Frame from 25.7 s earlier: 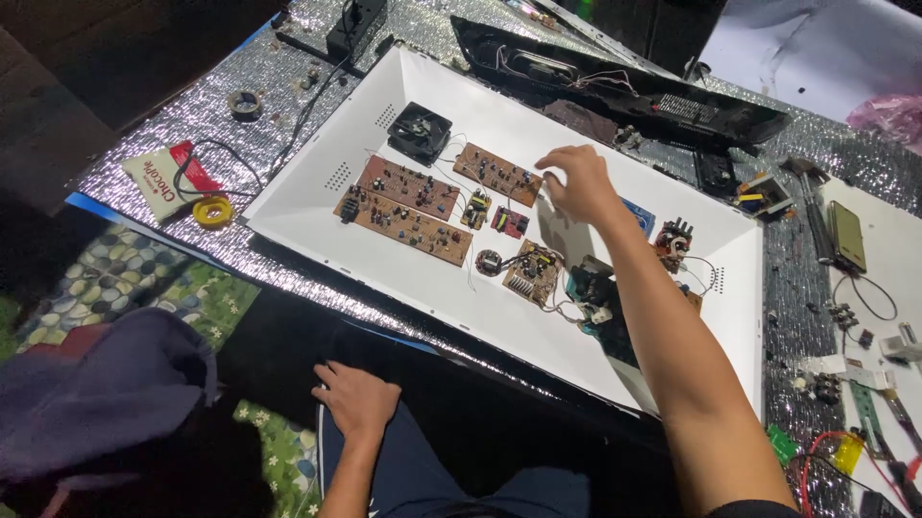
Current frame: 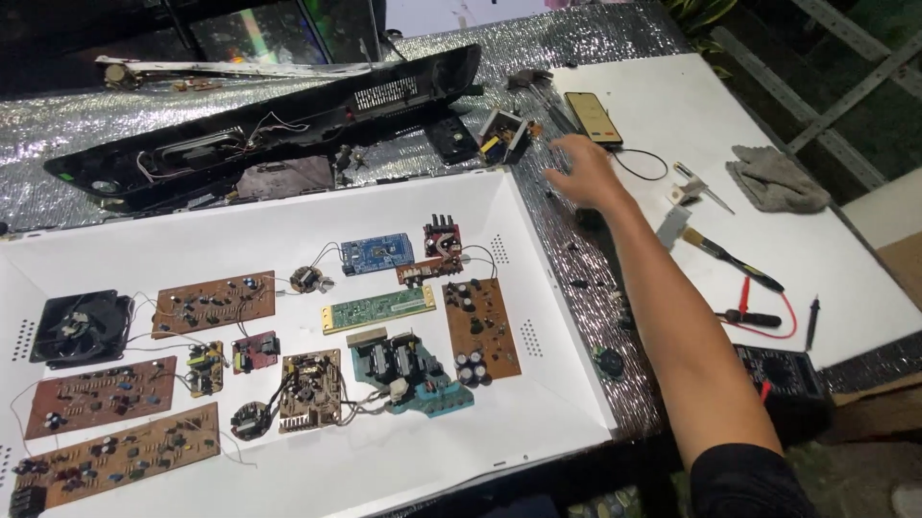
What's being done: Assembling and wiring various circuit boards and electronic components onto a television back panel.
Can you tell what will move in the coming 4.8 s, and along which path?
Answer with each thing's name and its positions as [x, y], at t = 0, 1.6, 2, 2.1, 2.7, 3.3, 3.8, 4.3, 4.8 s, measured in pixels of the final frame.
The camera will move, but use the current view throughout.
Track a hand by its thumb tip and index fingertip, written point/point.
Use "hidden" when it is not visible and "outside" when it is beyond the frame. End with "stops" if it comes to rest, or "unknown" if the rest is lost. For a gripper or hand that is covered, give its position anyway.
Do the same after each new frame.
small transformer with yellow tape: [493, 145] [578, 105] [618, 89] [613, 98] [446, 163] [267, 306] [283, 312] stops
small brown circuit board with ribbon cable: [517, 138] [552, 156] [565, 178] stops
right hand: [547, 175]/[550, 149] [597, 122]/[585, 87] [626, 78]/[626, 69] [614, 95]/[625, 78] [431, 189]/[430, 152] [249, 342]/[247, 307] [265, 346]/[270, 306] [272, 344]/[268, 319] [265, 347]/[267, 320]

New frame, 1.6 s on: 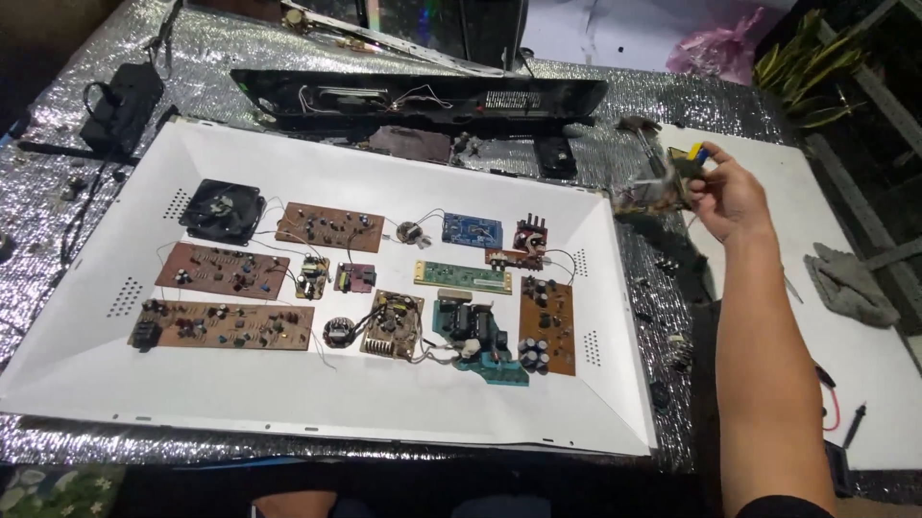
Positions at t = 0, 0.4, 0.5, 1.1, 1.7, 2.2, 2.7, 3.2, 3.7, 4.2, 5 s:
small transformer with yellow tape: [694, 158] [745, 153] [738, 160] [595, 169] [387, 246] [389, 258] [390, 265] stops
small brown circuit board with ribbon cable: [647, 199] [652, 222] stops
right hand: [708, 178]/[705, 145] [757, 145]/[758, 138] [741, 157]/[754, 146] [579, 185]/[585, 156] [370, 270]/[375, 241] [373, 280]/[384, 248] [381, 279]/[382, 258] [377, 280]/[382, 258] [397, 220]/[394, 209] [432, 227]/[419, 207] [411, 225]/[405, 218]

